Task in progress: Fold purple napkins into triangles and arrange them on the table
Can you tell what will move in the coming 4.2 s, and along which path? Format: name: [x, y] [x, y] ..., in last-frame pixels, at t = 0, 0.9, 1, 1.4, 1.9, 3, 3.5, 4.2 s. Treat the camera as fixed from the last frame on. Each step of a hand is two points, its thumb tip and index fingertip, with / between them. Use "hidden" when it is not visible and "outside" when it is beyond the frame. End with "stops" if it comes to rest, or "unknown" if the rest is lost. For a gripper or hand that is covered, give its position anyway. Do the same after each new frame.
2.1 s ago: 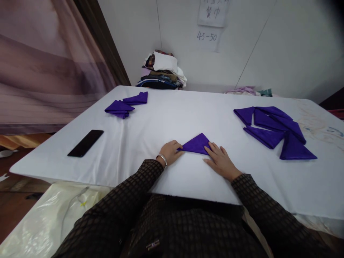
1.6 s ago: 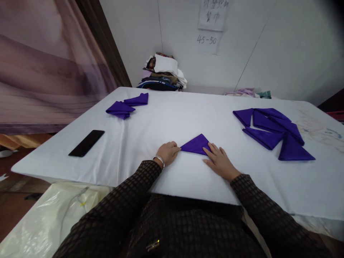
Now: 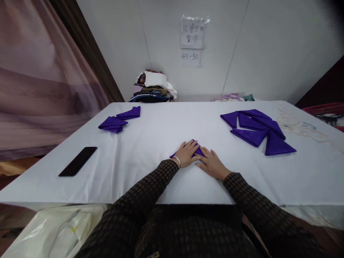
right hand: [197, 164]/[195, 154] [210, 170]/[208, 156] [211, 170]/[210, 157] [194, 158]/[197, 142] [189, 156]/[192, 141] [187, 157]/[192, 141] [206, 164]/[210, 150] [187, 157]/[191, 143]

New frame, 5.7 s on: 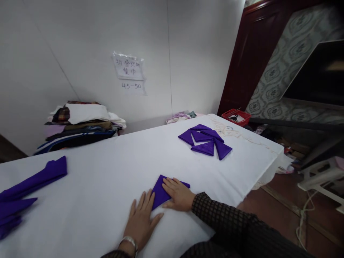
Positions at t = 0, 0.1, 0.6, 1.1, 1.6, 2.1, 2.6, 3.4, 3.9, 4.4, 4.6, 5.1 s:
left hand: [160, 213]/[154, 194] [155, 220]/[149, 199] [170, 201]/[164, 184] [148, 218]/[142, 200] [167, 205]/[162, 186] [151, 204]/[146, 188] [161, 209]/[158, 191] [163, 216]/[160, 195] [172, 199]/[166, 183] [173, 198]/[165, 184] unknown

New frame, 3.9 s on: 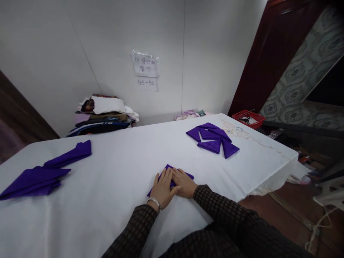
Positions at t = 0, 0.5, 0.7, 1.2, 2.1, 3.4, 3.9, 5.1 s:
purple triangular folded napkin: [171, 178] [171, 178] [171, 178] [171, 178] [171, 178] [170, 178] [174, 180] [245, 135]
right hand: [169, 192]/[168, 173] [178, 192]/[176, 174] [188, 192]/[185, 174] [163, 189]/[163, 169] [178, 184]/[178, 166] [180, 189]/[178, 172] [183, 183]/[180, 165] [244, 136]/[247, 134]

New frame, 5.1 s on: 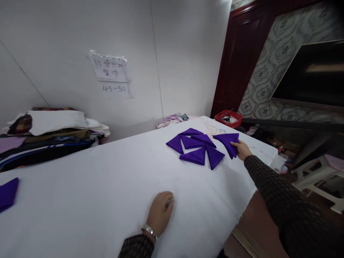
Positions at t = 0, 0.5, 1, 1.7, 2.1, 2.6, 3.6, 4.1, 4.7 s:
purple triangular folded napkin: [228, 142] hidden hidden [220, 142] [222, 145] stops
purple cloth napkin: [8, 195] [8, 195] [8, 195] [8, 195] [8, 195] [8, 195] [8, 195] [8, 195] [89, 215]
left hand: [172, 200]/[174, 198] [172, 201]/[174, 201] [172, 201]/[174, 200] [173, 200]/[173, 200] [172, 199]/[173, 199] [172, 197]/[174, 198] outside outside outside/[53, 252]

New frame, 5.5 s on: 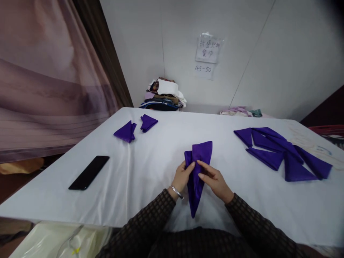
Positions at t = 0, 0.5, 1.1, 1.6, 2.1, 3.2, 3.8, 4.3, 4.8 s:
purple cloth napkin: [197, 172] [193, 168] [197, 172] [191, 167] [189, 164] [204, 167] [201, 163] [207, 143] [226, 113]
left hand: [194, 163]/[194, 160] [171, 164]/[166, 161] [196, 190]/[203, 173] [175, 139]/[175, 141] [161, 153]/[158, 150] [180, 140]/[181, 140] [172, 148]/[176, 149] [176, 109]/[175, 108] [158, 89]/[163, 86]
right hand: [202, 172]/[199, 160] [219, 172]/[220, 163] [224, 165]/[228, 158] [222, 166]/[227, 157] [228, 162]/[232, 152] [233, 150]/[231, 152] [240, 182]/[236, 183] [257, 126]/[256, 127] outside

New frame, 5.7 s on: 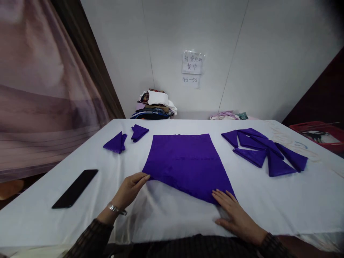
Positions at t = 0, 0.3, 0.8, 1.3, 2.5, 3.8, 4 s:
purple cloth napkin: [186, 163] [185, 161] [192, 174] [190, 165] [187, 161] stops
left hand: [149, 176]/[151, 181] [148, 175]/[147, 179] [156, 168]/[154, 173] [161, 148]/[158, 150] [167, 161]/[165, 155] [179, 173]/[176, 161] [182, 177]/[180, 165]
right hand: [220, 218]/[213, 195] [236, 197]/[231, 196] [239, 167]/[237, 164] [218, 149]/[218, 146] [204, 160]/[202, 154] [219, 174]/[221, 163] [209, 179]/[209, 166]

